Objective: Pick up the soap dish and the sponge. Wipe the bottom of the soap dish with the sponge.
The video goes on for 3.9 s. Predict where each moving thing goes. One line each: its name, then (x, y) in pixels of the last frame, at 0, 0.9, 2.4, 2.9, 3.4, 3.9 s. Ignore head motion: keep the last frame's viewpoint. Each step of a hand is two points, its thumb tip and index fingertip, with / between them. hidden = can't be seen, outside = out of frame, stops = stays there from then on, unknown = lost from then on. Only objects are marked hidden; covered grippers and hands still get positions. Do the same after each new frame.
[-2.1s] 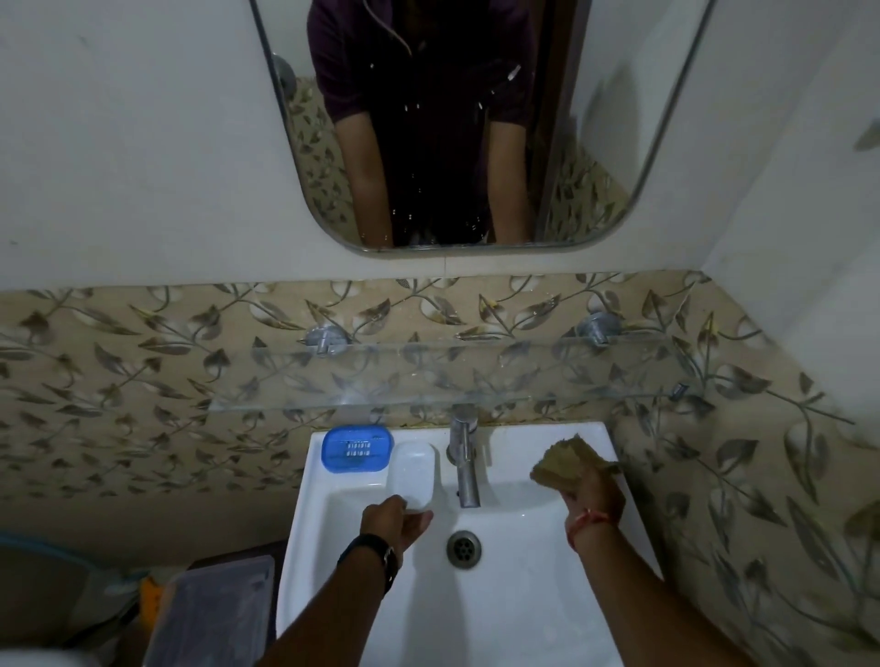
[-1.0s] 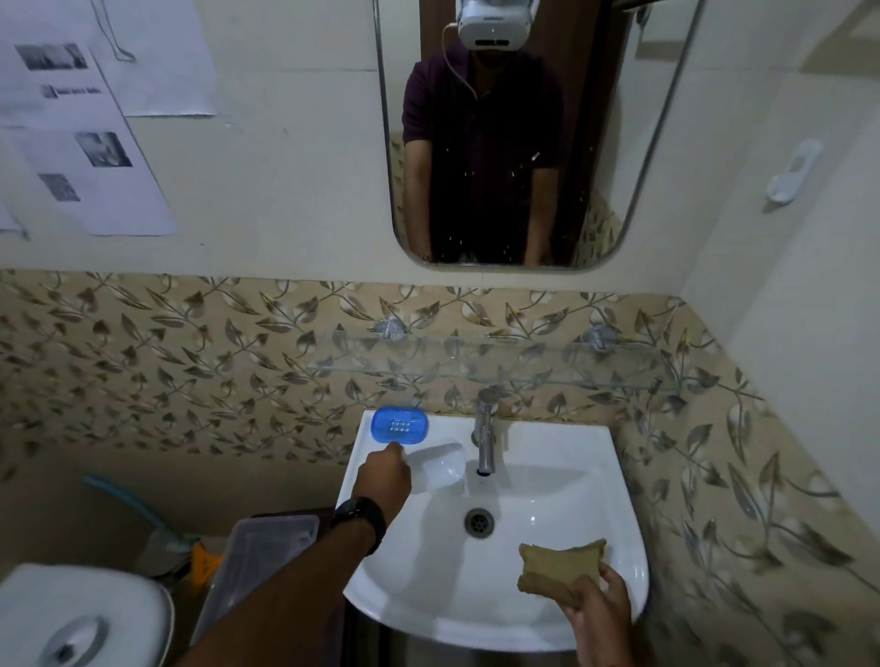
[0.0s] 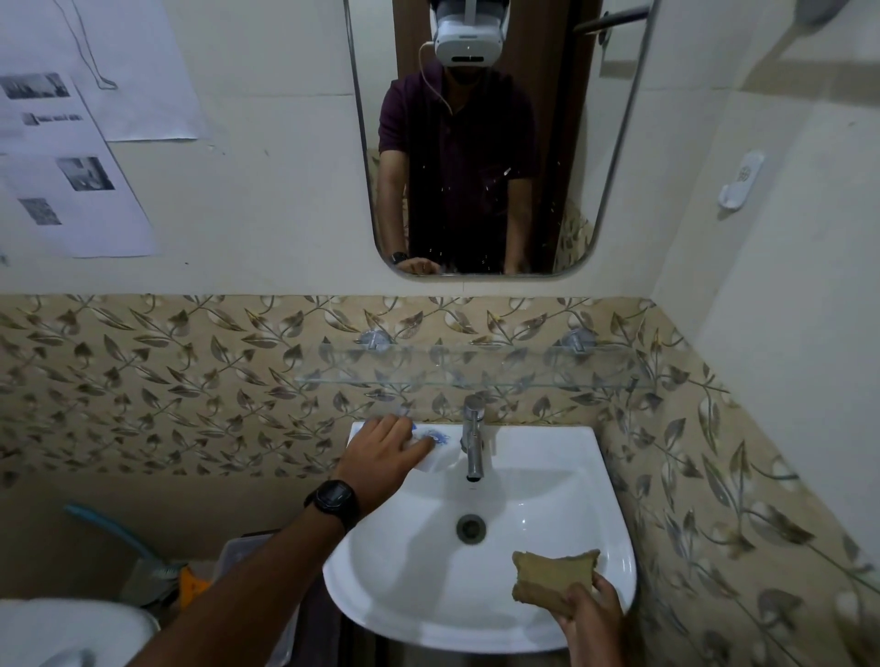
white soap dish lid: (430, 444) (443, 491) (443, 487) (446, 477) (450, 476) (449, 485)
olive-green sponge pad: (553, 579) (489, 477) (454, 495) (466, 495) (471, 473) (463, 456)
left hand: (404, 443)/(421, 437) (449, 436)/(454, 451) (433, 417)/(474, 454) (442, 408)/(480, 440) stops
right hand: (565, 604)/(569, 571) (476, 495)/(491, 465) (449, 500)/(449, 503) (462, 493)/(467, 504) (472, 470)/(473, 478) (461, 455)/(457, 461)

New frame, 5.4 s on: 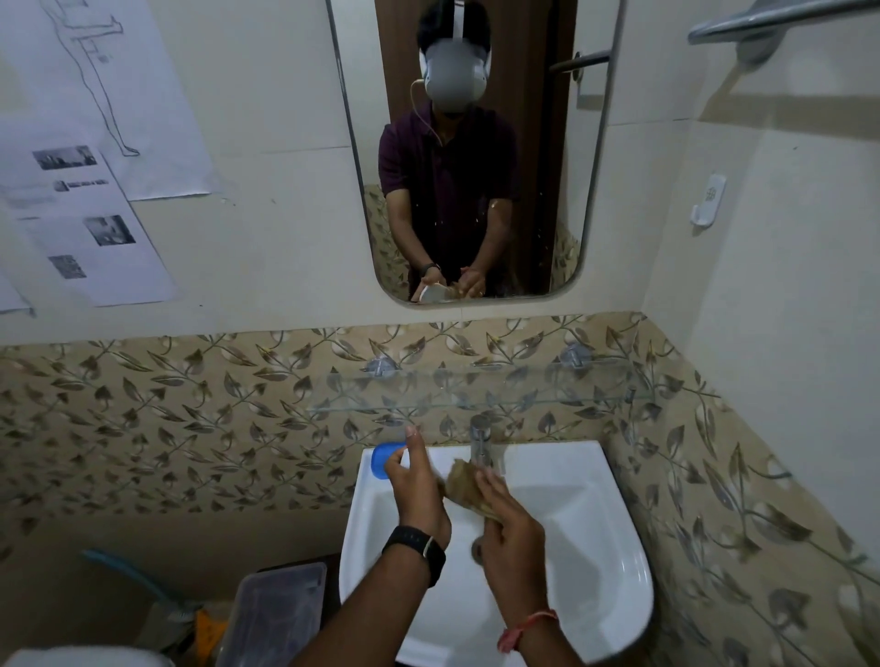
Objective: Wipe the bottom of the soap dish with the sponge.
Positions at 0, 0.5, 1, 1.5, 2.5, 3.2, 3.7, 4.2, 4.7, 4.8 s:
white soap dish lid: (440, 465) (458, 467) (460, 454) (469, 454) (458, 441) (475, 457) (465, 451) (446, 423) (445, 426) (453, 446)
olive-green sponge pad: (467, 488) (503, 467) (495, 493) (501, 484) (483, 510) (490, 441) (478, 428) (468, 438) (460, 450) (470, 452)
left hand: (414, 425)/(411, 442) (422, 439)/(442, 452) (414, 431)/(447, 440) (434, 452)/(457, 453) (442, 455)/(449, 476) (451, 465)/(469, 473) (446, 461)/(467, 457) (435, 450)/(456, 443) (429, 445)/(453, 441) (431, 451)/(455, 447)
right hand: (495, 520)/(477, 472) (501, 471)/(501, 446) (499, 484)/(499, 460) (495, 475)/(491, 453) (492, 495)/(477, 481) (508, 468)/(503, 427) (494, 456)/(481, 418) (473, 477)/(456, 432) (478, 493)/(454, 451) (496, 488)/(477, 442)

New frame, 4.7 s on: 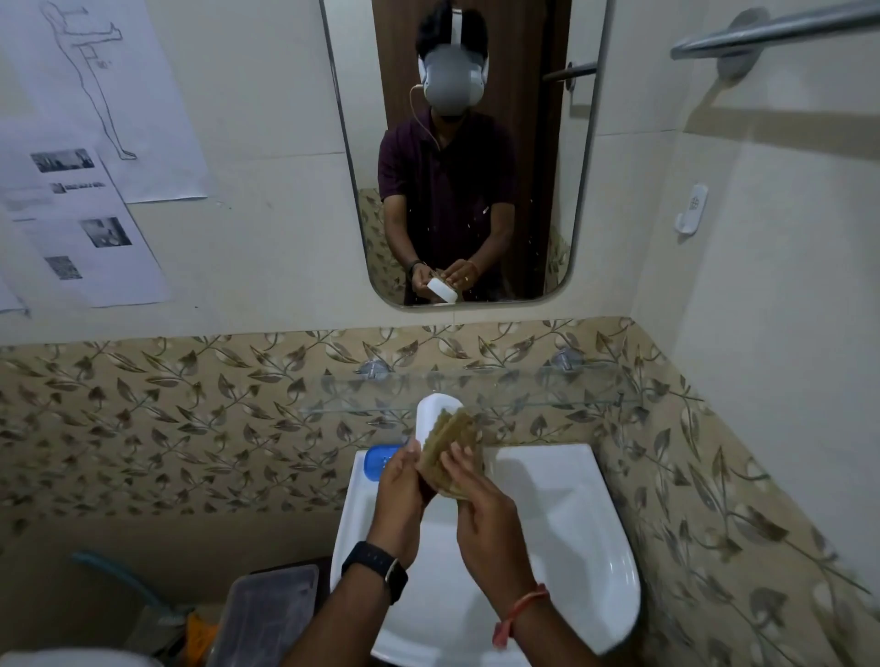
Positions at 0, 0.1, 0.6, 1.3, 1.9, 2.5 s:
white soap dish lid: (436, 428) (443, 448) (427, 431) (455, 478) (449, 480) (410, 505)
olive-green sponge pad: (450, 451) (460, 453) (479, 531) (494, 459) (503, 480) (466, 519)
left hand: (419, 446)/(443, 442) (422, 452)/(445, 449) (409, 444)/(423, 447) (429, 522)/(438, 521) (430, 513)/(432, 512) (397, 453)/(411, 441)
right hand: (466, 494)/(444, 452) (485, 489)/(466, 444) (474, 506)/(464, 502) (486, 443)/(481, 429) (499, 465)/(492, 451) (478, 505)/(461, 481)

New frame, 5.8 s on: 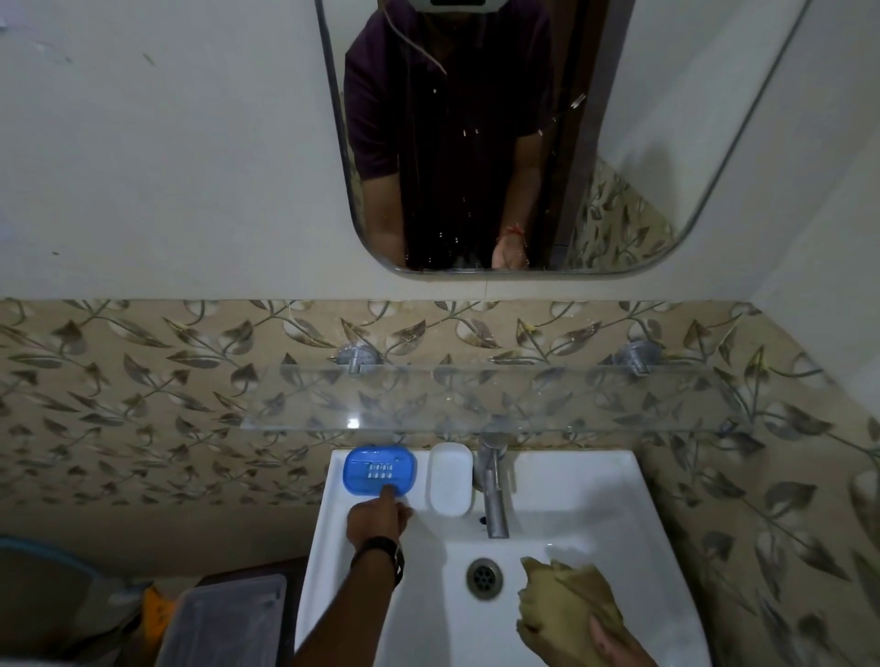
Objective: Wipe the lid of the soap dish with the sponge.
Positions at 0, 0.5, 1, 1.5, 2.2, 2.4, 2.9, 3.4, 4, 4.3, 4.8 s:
blue slotted soap dish: hidden hidden (415, 545) (453, 544) (483, 546) (477, 526) (485, 533) (487, 539) (499, 547) (495, 535) (498, 544)
olive-green sponge pad: hidden hidden (537, 622) (509, 584) (528, 512) (503, 575) (509, 602) (507, 574) (549, 515) (513, 626) (531, 543)

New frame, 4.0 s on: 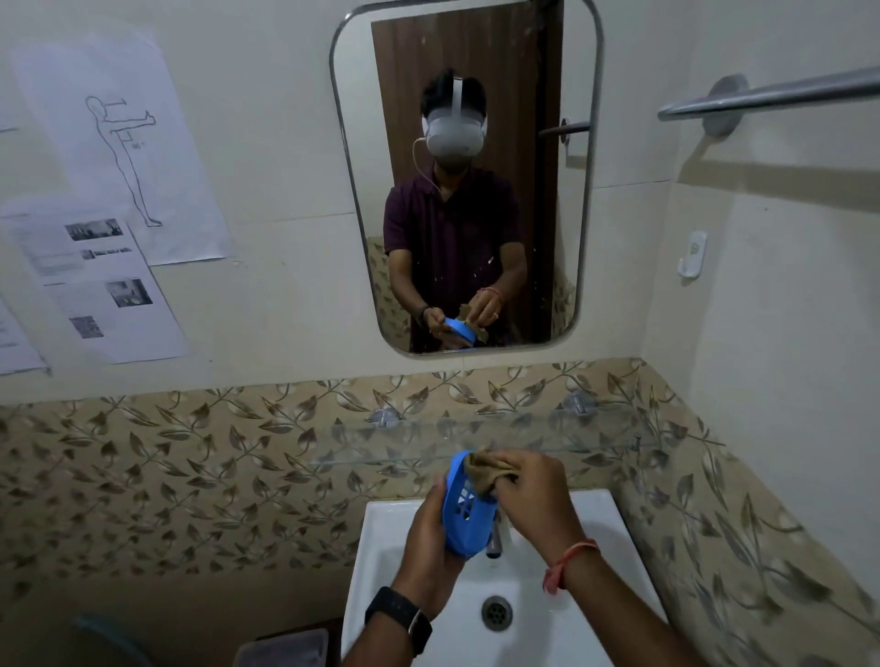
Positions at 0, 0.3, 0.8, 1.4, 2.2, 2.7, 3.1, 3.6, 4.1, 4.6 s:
blue slotted soap dish: (467, 505) (466, 499) (466, 502) (473, 474) (461, 486) (462, 492) (476, 474) (463, 470) (458, 455) (442, 469)
olive-green sponge pad: (487, 472) (470, 533) (484, 498) (483, 537) (480, 515) (480, 476) (479, 526) (527, 503) (470, 497) (508, 441)
left hand: (442, 480)/(473, 478) (436, 478)/(469, 481) (452, 479)/(473, 479) (451, 474)/(464, 455) (439, 471)/(461, 462) (442, 473)/(466, 463) (455, 469)/(474, 463) (448, 462)/(456, 440) (440, 450)/(464, 465) (409, 455)/(444, 452)
right hand: (492, 466)/(478, 451) (486, 536)/(451, 539) (496, 505)/(474, 501) (480, 533)/(463, 535) (496, 520)/(479, 524) (484, 483)/(468, 475) (492, 527)/(482, 537) (525, 506)/(519, 467) (484, 519)/(457, 502) (518, 456)/(500, 430)

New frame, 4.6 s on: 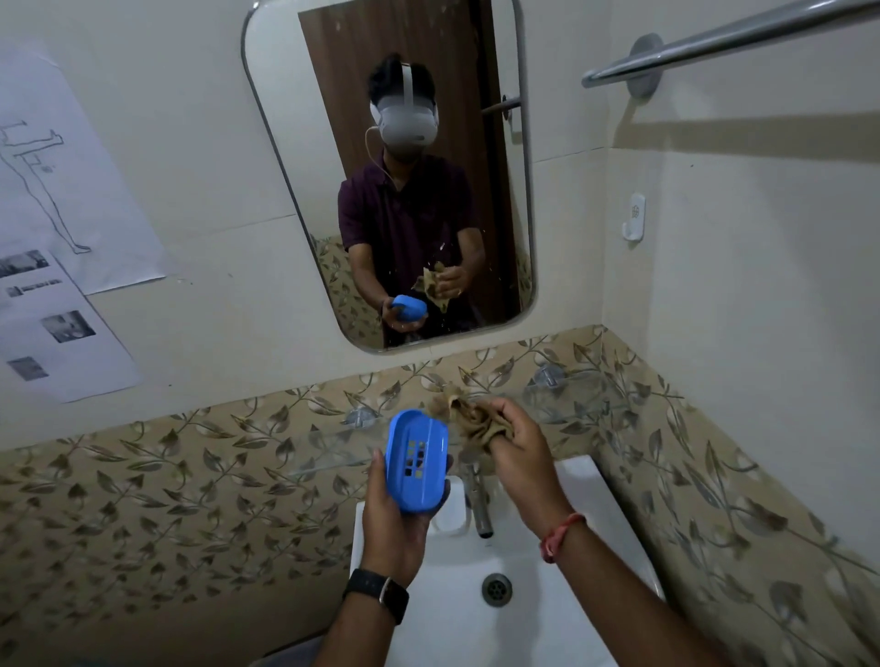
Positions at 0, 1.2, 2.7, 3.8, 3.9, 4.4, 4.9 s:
blue slotted soap dish: (417, 461) (448, 456) (465, 481) (422, 469) (427, 471) (443, 483) (440, 484)
olive-green sponge pad: (476, 424) (449, 506) (497, 507) (441, 485) (455, 483) (465, 460) (445, 446)
left hand: (381, 452)/(418, 444) (421, 447)/(451, 453) (478, 458)/(463, 420) (402, 429)/(413, 410) (405, 429)/(416, 410) (423, 436)/(441, 418) (419, 432)/(441, 419)
right hand: (488, 437)/(467, 414) (456, 496)/(447, 506) (481, 514)/(478, 504) (451, 499)/(424, 481) (463, 495)/(434, 479) (462, 465)/(445, 448) (446, 451)/(433, 425)

